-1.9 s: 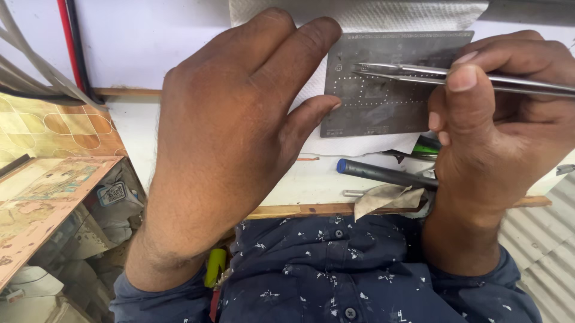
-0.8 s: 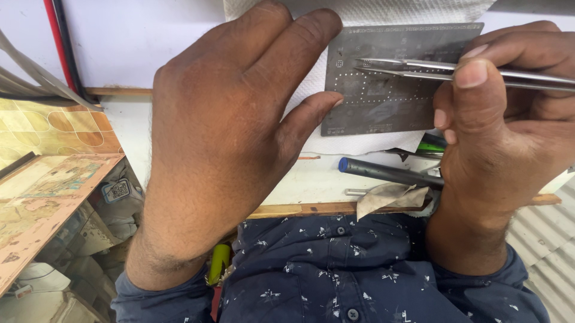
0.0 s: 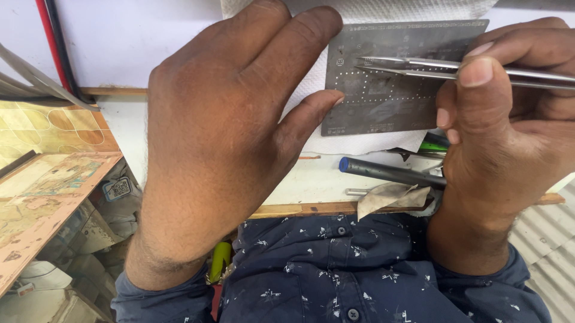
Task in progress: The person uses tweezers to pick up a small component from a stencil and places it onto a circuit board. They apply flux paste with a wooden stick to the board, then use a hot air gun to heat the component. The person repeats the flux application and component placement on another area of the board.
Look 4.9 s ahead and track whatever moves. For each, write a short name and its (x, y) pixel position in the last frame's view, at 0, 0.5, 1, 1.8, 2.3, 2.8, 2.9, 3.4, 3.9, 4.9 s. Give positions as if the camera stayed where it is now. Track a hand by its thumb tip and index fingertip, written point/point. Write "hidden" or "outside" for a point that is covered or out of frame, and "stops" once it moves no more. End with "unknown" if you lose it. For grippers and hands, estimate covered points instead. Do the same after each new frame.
metal reballing stencil: (400, 78) (399, 77) (399, 77) (399, 77) (398, 78) (399, 79) (398, 79) (399, 79) (400, 82) (404, 89)
steel tweezers: (482, 72) (481, 72) (481, 72) (481, 72) (480, 72) (481, 72) (480, 72) (481, 72) (518, 84) (430, 163)
left hand: (333, 106)/(321, 33) (330, 106)/(322, 33) (332, 106)/(320, 34) (333, 105)/(323, 32) (331, 108)/(325, 32) (331, 107)/(325, 37) (330, 106)/(324, 36) (337, 100)/(325, 38) (338, 95)/(328, 40) (334, 103)/(341, 44)
right hand: (475, 68)/(474, 77) (475, 69)/(477, 78) (474, 70)/(475, 75) (473, 69)/(474, 75) (474, 68)/(475, 74) (474, 67)/(477, 74) (475, 66)/(478, 73) (475, 68)/(478, 74) (505, 90)/(505, 80) (396, 141)/(422, 134)

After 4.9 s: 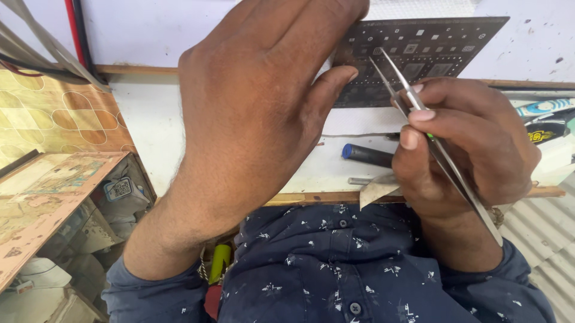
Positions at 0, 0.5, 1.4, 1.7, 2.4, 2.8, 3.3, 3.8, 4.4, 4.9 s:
left hand: (340, 82)/(349, 17) (341, 83)/(348, 18) (338, 85)/(350, 22) (339, 84)/(351, 22) (332, 90)/(351, 21) stops
right hand: (400, 122)/(425, 114) (395, 117)/(415, 115) (396, 115)/(415, 111) (398, 115)/(415, 114) (398, 111)/(416, 110) (398, 113)/(418, 109) (399, 112)/(420, 107) (399, 110)/(417, 105) (403, 114)/(425, 101) (403, 111)/(423, 103)

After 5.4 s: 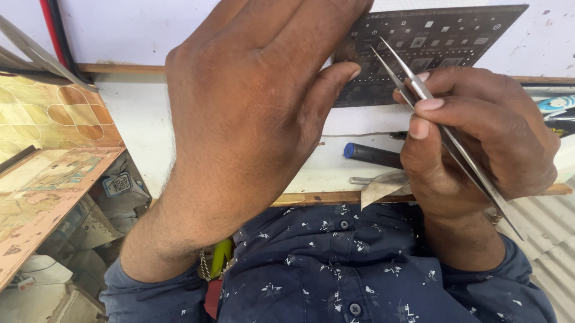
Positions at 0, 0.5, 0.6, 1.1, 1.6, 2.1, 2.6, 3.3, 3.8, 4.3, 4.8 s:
metal reballing stencil: (417, 57) (416, 56) (416, 56) (416, 56) (415, 56) (416, 56) (416, 57) (413, 56) (445, 83) (449, 84) (404, 60)
steel tweezers: (446, 134) (446, 134) (444, 134) (444, 134) (443, 133) (442, 134) (444, 134) (429, 142) outside (545, 133) (497, 148)
tiny black chip: hidden hidden hidden hidden hidden hidden hidden hidden hidden (391, 84) (355, 91)
left hand: (331, 87)/(351, 21) (330, 88)/(347, 18) (330, 90)/(346, 21) (329, 90)/(347, 18) (330, 89)/(348, 18) (328, 90)/(349, 18) (330, 93)/(348, 22) (329, 89)/(351, 28) (349, 79)/(353, 66) (361, 78)/(352, 91) (323, 114)/(320, 107)
right hand: (408, 110)/(432, 104) (406, 114)/(430, 105) (405, 116)/(431, 105) (406, 115)/(431, 99) (406, 116)/(428, 105) (406, 113)/(427, 104) (406, 112)/(431, 103) (399, 120)/(418, 119) (571, 148)/(544, 95) outside (436, 147)/(472, 118)

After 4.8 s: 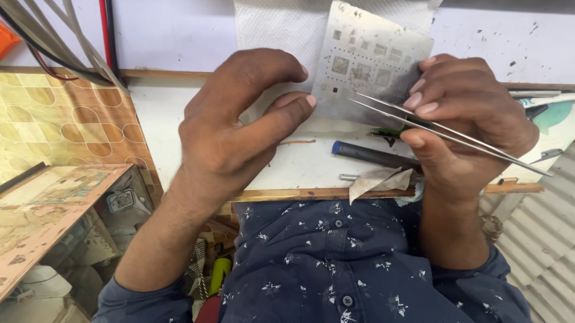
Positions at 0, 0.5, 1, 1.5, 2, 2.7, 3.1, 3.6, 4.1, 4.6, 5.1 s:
metal reballing stencil: (370, 65) (366, 63) (366, 63) (367, 65) (367, 65) (367, 65) (367, 66) (358, 76) (329, 148) (332, 142) (332, 142)
steel tweezers: (449, 133) (426, 126) (423, 126) (424, 126) (424, 126) (425, 127) (428, 126) (514, 112) (517, 83) (480, 71) (468, 63)
tiny black chip: (335, 90) (326, 84) (327, 85) (328, 85) (328, 85) (328, 86) (330, 86) (367, 77) (409, 66) (346, 55) (340, 51)
left hand: (310, 107)/(307, 100) (309, 101)/(302, 92) (304, 101)/(302, 94) (305, 102)/(303, 93) (303, 96)/(304, 94) (301, 97)/(302, 97) (302, 100)/(301, 97) (313, 120)/(307, 111) (283, 141)/(282, 123) (320, 82)/(321, 62) (322, 65)/(329, 54)
right hand: (402, 134)/(430, 111) (373, 126)/(406, 109) (372, 124)/(402, 109) (374, 125)/(403, 110) (375, 126)/(403, 110) (374, 124)/(402, 111) (380, 127)/(408, 111) (458, 114)/(477, 98) (499, 83)/(483, 86) (421, 53)/(432, 47) (411, 47)/(422, 44)

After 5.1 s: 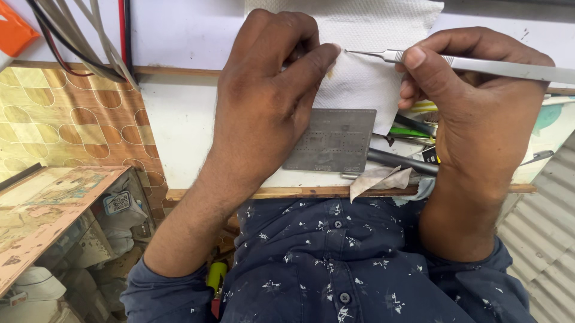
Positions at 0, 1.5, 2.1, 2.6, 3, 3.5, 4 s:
steel tweezers: (465, 64) (456, 51) (456, 51) (463, 50) (469, 65) (461, 50) (457, 51)
left hand: (328, 65)/(335, 54) (318, 67)/(339, 42) (320, 65)/(340, 50) (324, 66)/(339, 51) stops
right hand: (412, 48)/(422, 46) (436, 35)/(428, 62) (436, 37)/(427, 60) (452, 36)/(439, 63) (432, 69)/(455, 57) (427, 47)/(443, 47) (423, 61)/(434, 50)

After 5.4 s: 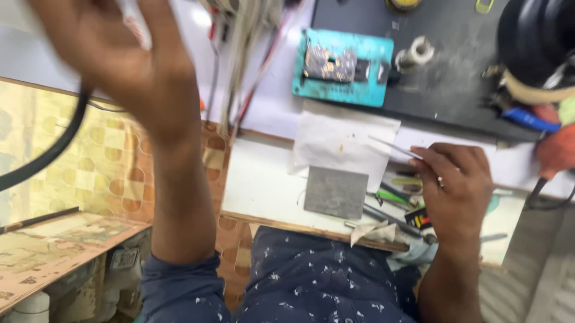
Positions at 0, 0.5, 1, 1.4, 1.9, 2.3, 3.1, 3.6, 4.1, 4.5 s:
yellow flux jar: hidden hidden hidden (342, 190) (348, 194) (335, 185) (303, 176) (309, 176) stops
yellow jar lid: hidden hidden hidden (371, 194) (370, 162) (352, 151) (304, 140) (311, 140) stops
thin wooden stick: hidden hidden hidden hidden (365, 198) (382, 196) (383, 154) (378, 146) stops
right hand: (414, 159)/(417, 149) (431, 152)/(433, 144) (450, 196)/(460, 168) (351, 225)/(369, 176) (384, 206)/(397, 182) (393, 198)/(409, 193) (402, 158)/(404, 157) (395, 150)/(398, 151) stops

